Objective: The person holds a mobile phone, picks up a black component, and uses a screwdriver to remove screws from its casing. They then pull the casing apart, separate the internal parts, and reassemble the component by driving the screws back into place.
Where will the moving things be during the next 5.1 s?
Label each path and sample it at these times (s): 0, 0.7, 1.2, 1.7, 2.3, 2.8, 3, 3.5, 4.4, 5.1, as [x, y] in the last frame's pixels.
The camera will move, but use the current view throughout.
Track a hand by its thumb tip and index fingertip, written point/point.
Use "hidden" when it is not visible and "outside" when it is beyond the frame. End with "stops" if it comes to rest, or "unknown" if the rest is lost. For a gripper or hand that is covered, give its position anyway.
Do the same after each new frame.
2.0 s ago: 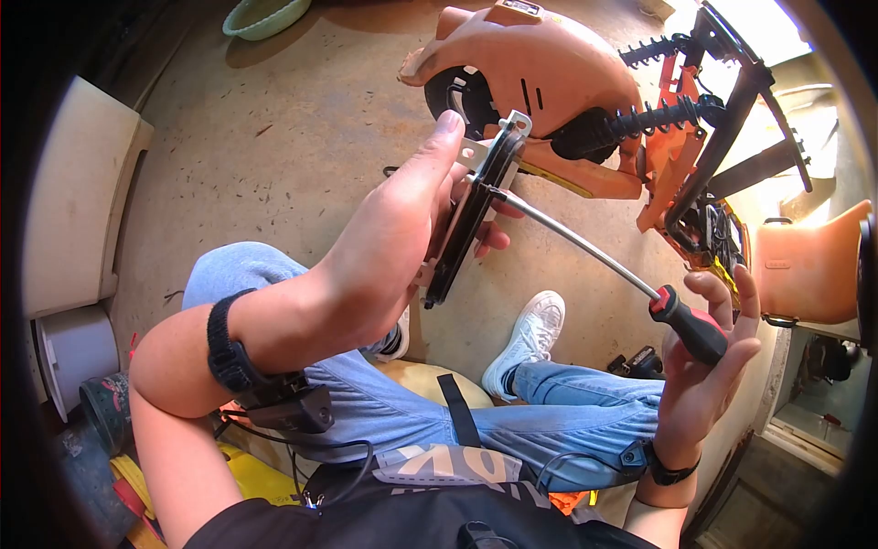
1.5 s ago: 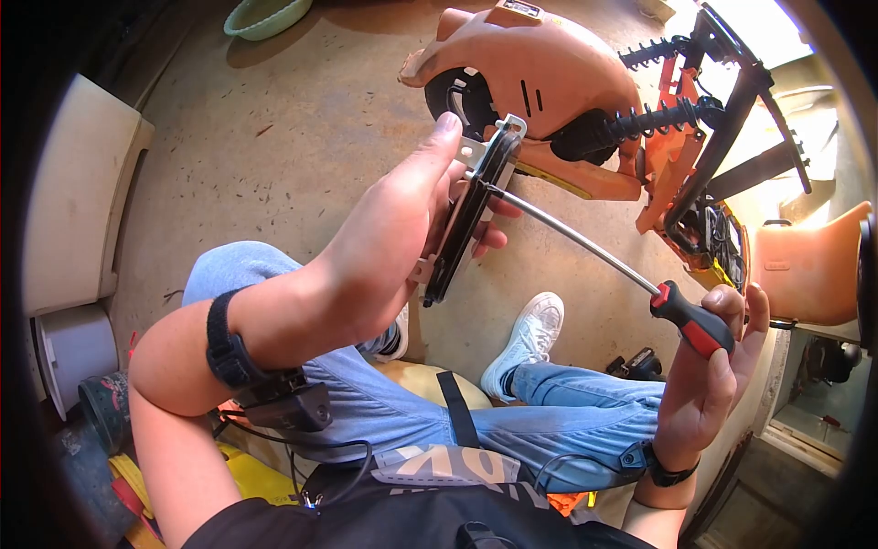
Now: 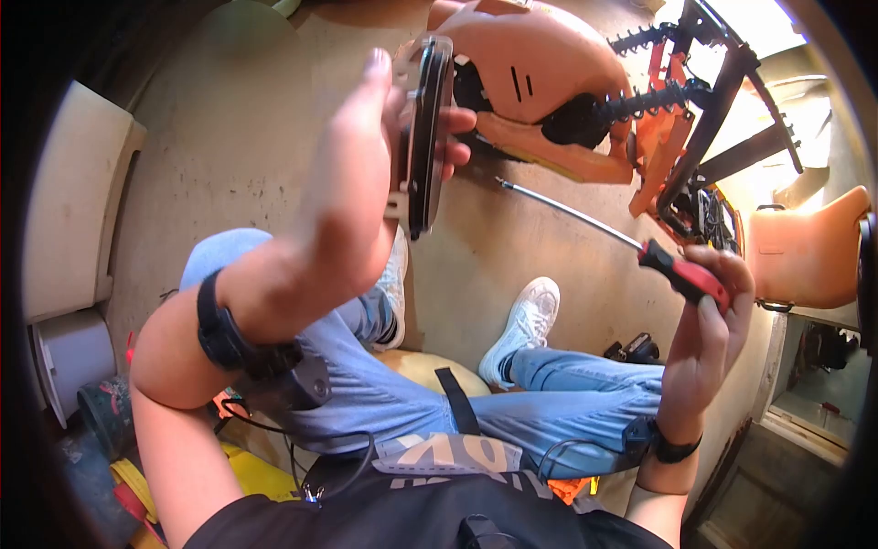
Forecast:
black oval display unit with white backing: [427, 135] [438, 204] [426, 203] [431, 204] [428, 167] [448, 156] [451, 161] [462, 168] [439, 161] [429, 160]
red and black screwdriver: [645, 250] [514, 259] [515, 254] [512, 258] [641, 199] [679, 277] [655, 287] [654, 280] [619, 281] [607, 282]
left hand: [377, 66]/[457, 101] [382, 83]/[455, 126] [381, 80]/[458, 124] [394, 88]/[478, 127] [385, 74]/[462, 108] [419, 70]/[492, 114] [433, 79]/[482, 126] [447, 83]/[494, 137] [432, 82]/[472, 128] [423, 86]/[463, 119]
right hand: [709, 301]/[722, 246] [523, 264]/[524, 250] [524, 258]/[526, 244] [522, 263]/[522, 249] [724, 222]/[705, 200] [772, 290]/[746, 244] [756, 293]/[727, 248] [755, 292]/[726, 249] [726, 304]/[687, 243] [699, 305]/[677, 260]

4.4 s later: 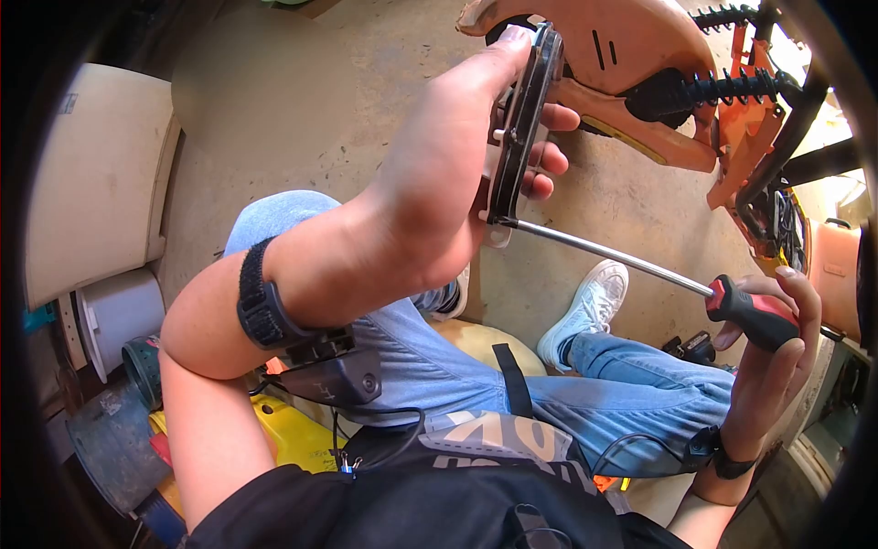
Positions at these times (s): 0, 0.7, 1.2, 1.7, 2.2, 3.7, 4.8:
black oval display unit with white backing: [524, 129] [512, 126] [517, 139] [516, 137] [516, 136] [524, 112] [522, 109]
red and black screwdriver: [708, 292] [694, 290] [701, 301] [701, 301] [700, 306] [696, 316] [690, 315]
right hand: [808, 348]/[779, 263] [783, 341]/[765, 278] [799, 388]/[794, 260] [797, 367]/[810, 258] [798, 373]/[811, 272] [808, 375]/[796, 254] [792, 372]/[782, 256]

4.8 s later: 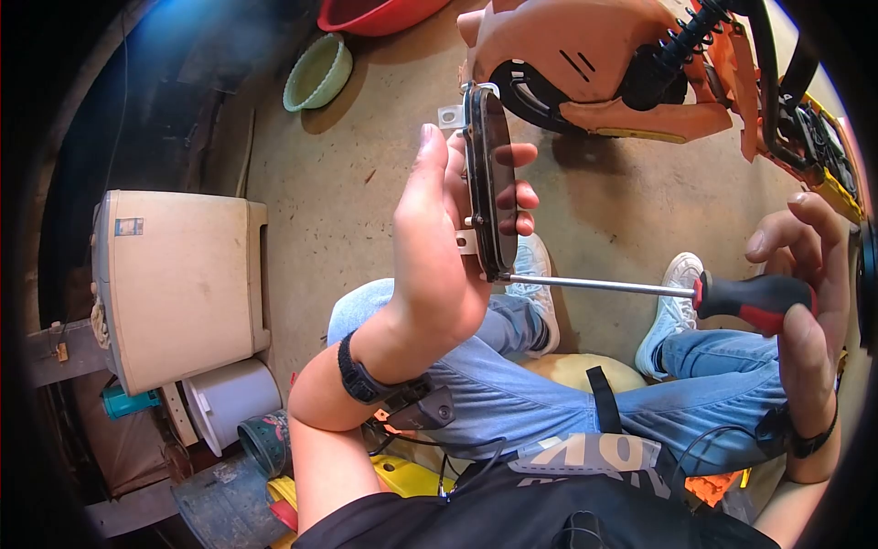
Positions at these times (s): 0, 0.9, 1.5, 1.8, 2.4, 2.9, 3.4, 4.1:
right hand: [807, 315]/[783, 188] [801, 297]/[781, 197] [792, 329]/[793, 203] [816, 302]/[786, 204] [808, 333]/[796, 200] [808, 320]/[794, 185] [810, 330]/[792, 184] [810, 273]/[777, 194]

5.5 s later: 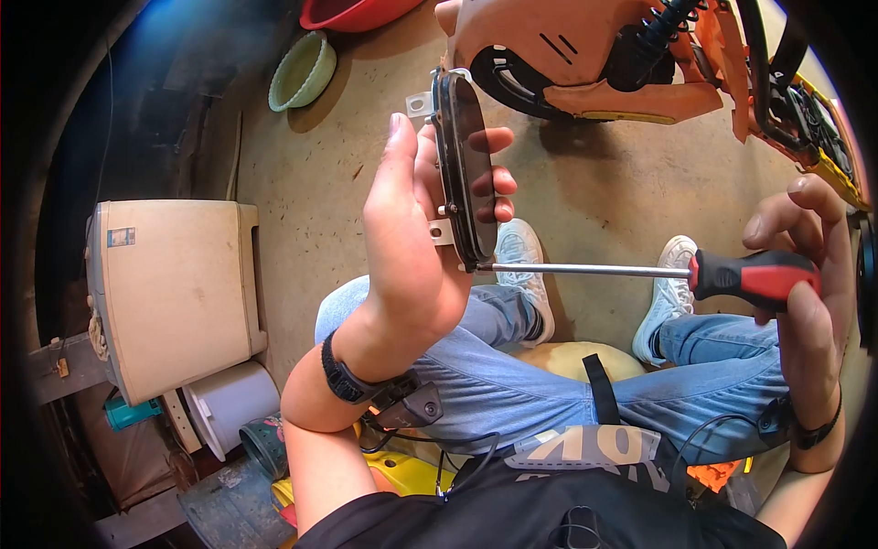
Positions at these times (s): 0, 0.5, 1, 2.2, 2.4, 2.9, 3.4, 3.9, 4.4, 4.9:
black oval display unit with white backing: [464, 169] [463, 169] [466, 168] [467, 174] [462, 171] [516, 168] [583, 173] [578, 174] [571, 170] [571, 177]
red and black screwdriver: [690, 273] [689, 277] [690, 278] [725, 261] [729, 284] [748, 269] [680, 286] [665, 285] [653, 275] [653, 278]
left hand: [395, 119]/[476, 117] [394, 120]/[473, 115] [396, 118]/[480, 113] [398, 125]/[476, 120] [389, 124]/[472, 119] [481, 125]/[525, 99] [602, 198]/[558, 108] [612, 212]/[547, 104] [609, 210]/[540, 97] [605, 218]/[539, 96]
right hand: [808, 282]/[773, 175] [798, 317]/[780, 171] [805, 291]/[778, 173] [800, 343]/[832, 227] [802, 338]/[822, 231] [716, 285]/[727, 248] [624, 305]/[656, 270] [613, 292]/[641, 266] [609, 290]/[626, 257] [604, 290]/[621, 264]

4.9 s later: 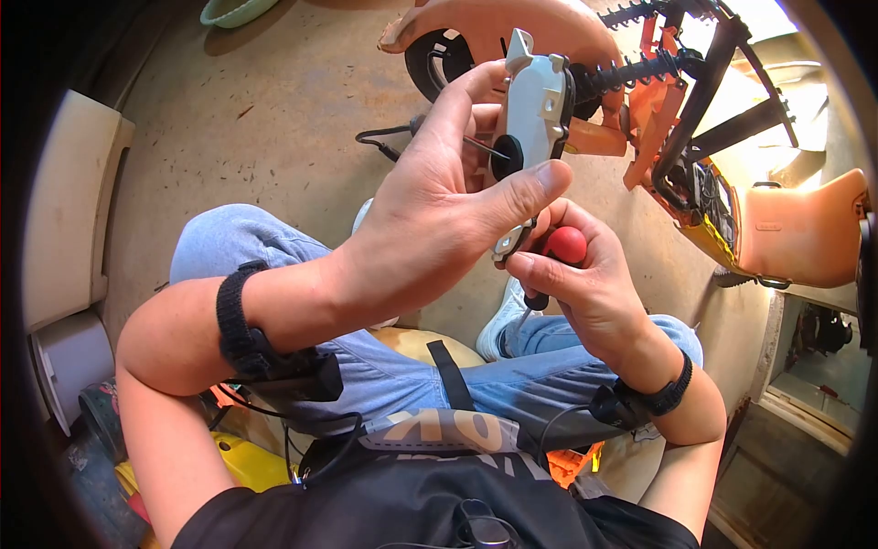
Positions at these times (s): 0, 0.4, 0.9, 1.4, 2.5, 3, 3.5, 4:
black oval display unit with white backing: [532, 140] [528, 135] [530, 137] hidden [453, 74] [415, 57] [454, 54] [464, 82]
red and black screwdriver: [560, 254] [558, 254] [559, 250] [558, 249] hidden hidden [509, 189] outside
right hand: [514, 255]/[528, 239] [516, 259]/[527, 236] [518, 258]/[528, 230] [521, 259]/[531, 231] [512, 206]/[510, 202] [475, 233]/[481, 215] [494, 196]/[490, 183] [324, 543]/outside

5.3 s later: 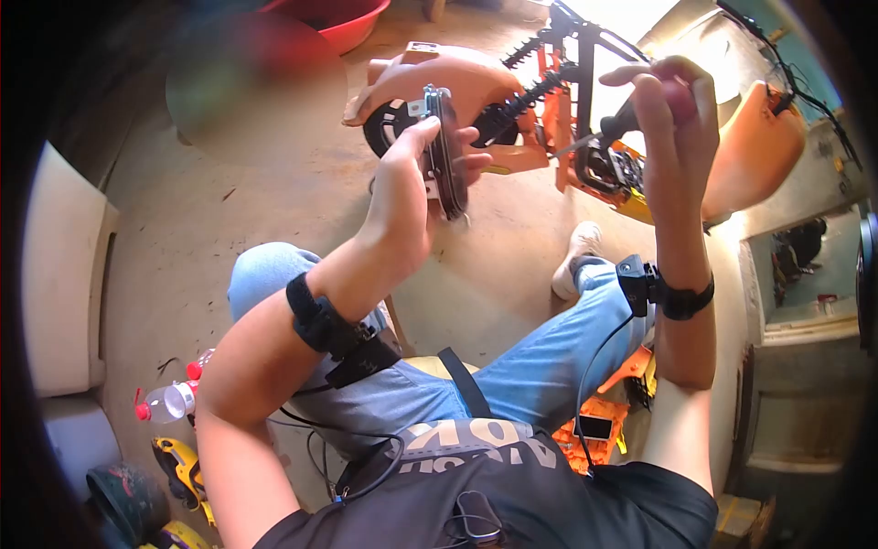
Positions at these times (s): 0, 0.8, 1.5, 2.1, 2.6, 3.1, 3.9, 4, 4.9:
black oval display unit with white backing: [443, 154] [473, 132] [444, 123] [458, 129] [464, 119] [471, 122] [453, 124] [448, 127] [449, 133]
red and black screwdriver: [617, 125] [586, 197] [556, 191] [557, 196] [544, 205] [562, 188] [545, 192] stops
left hand: [427, 121]/[455, 118] [464, 104]/[481, 119] [429, 84]/[456, 121] [451, 94]/[465, 129] [466, 94]/[471, 124] [472, 89]/[473, 116] [452, 95]/[464, 128] [447, 95]/[459, 131] [448, 101]/[460, 136]
right hand: [643, 78]/[647, 66] [646, 185]/[623, 183] [615, 175]/[592, 181] [615, 179]/[590, 187] [603, 185]/[566, 214] [602, 187]/[569, 206] [596, 195]/[577, 193] [613, 182]/[574, 191] [608, 187]/[586, 180]

